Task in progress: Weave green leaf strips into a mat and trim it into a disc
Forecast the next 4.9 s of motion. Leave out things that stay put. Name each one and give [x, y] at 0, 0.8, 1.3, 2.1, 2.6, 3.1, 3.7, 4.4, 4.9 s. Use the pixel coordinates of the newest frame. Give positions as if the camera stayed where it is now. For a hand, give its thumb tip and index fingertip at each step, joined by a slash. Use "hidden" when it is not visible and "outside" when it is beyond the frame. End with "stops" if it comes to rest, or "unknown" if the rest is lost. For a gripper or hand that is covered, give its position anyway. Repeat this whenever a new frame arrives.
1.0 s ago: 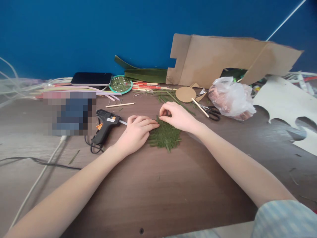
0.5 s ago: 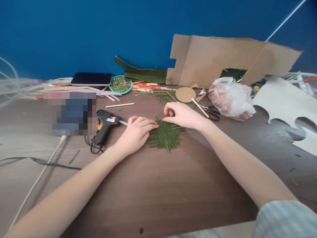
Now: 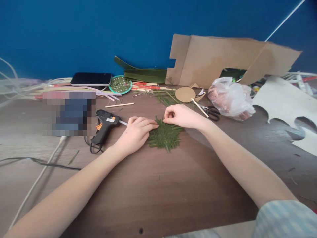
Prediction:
right hand: [164, 121]/[167, 122] [165, 122]/[168, 123] [165, 121]/[167, 121] [162, 115]/[157, 114] [165, 122]/[161, 121] [165, 122]/[162, 121] [167, 121]/[163, 120] [170, 121]/[163, 120] [157, 113]/[164, 119]

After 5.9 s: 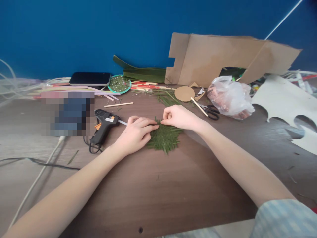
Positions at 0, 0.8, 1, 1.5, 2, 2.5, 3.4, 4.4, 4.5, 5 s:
right hand: [162, 123]/[166, 122] [164, 123]/[168, 123] [163, 123]/[167, 122] [157, 120]/[164, 122] [154, 117]/[159, 123] [164, 124]/[161, 123] [156, 122]/[156, 123] [159, 119]/[153, 116] [162, 117]/[155, 115] [165, 123]/[161, 124]

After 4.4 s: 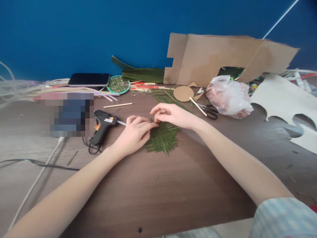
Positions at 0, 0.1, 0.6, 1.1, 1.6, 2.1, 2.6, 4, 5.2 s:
right hand: [158, 119]/[152, 116] [160, 117]/[154, 115] [164, 123]/[160, 124] [164, 124]/[161, 124] [164, 124]/[160, 124] [162, 126]/[159, 124] stops

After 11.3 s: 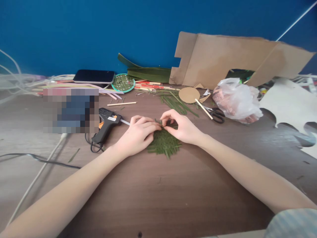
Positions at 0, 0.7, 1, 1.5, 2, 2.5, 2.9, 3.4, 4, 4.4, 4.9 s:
left hand: [151, 132]/[161, 132] [151, 132]/[161, 131] [151, 133]/[161, 131] [152, 133]/[161, 131] [154, 132]/[163, 130] [152, 133]/[164, 130] [150, 133]/[165, 129] [150, 132]/[165, 127] stops
right hand: [167, 127]/[162, 121] [168, 126]/[162, 117] [167, 121]/[165, 113] [167, 124]/[168, 119] [168, 125]/[167, 120] [167, 121]/[167, 122] [167, 123]/[163, 125] [170, 122]/[161, 123] [174, 124]/[166, 118] [168, 126]/[167, 124] [167, 128]/[167, 124]

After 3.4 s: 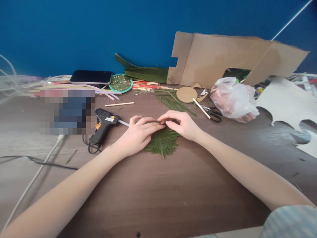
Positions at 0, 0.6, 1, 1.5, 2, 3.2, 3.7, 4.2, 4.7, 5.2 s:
right hand: [167, 122]/[159, 123] [171, 124]/[163, 118] [166, 126]/[165, 124] [165, 128]/[165, 124] [166, 127]/[164, 125] [174, 125]/[168, 127] [168, 121]/[167, 124] [168, 124]/[165, 122] [169, 123]/[165, 122] [174, 124]/[163, 127]

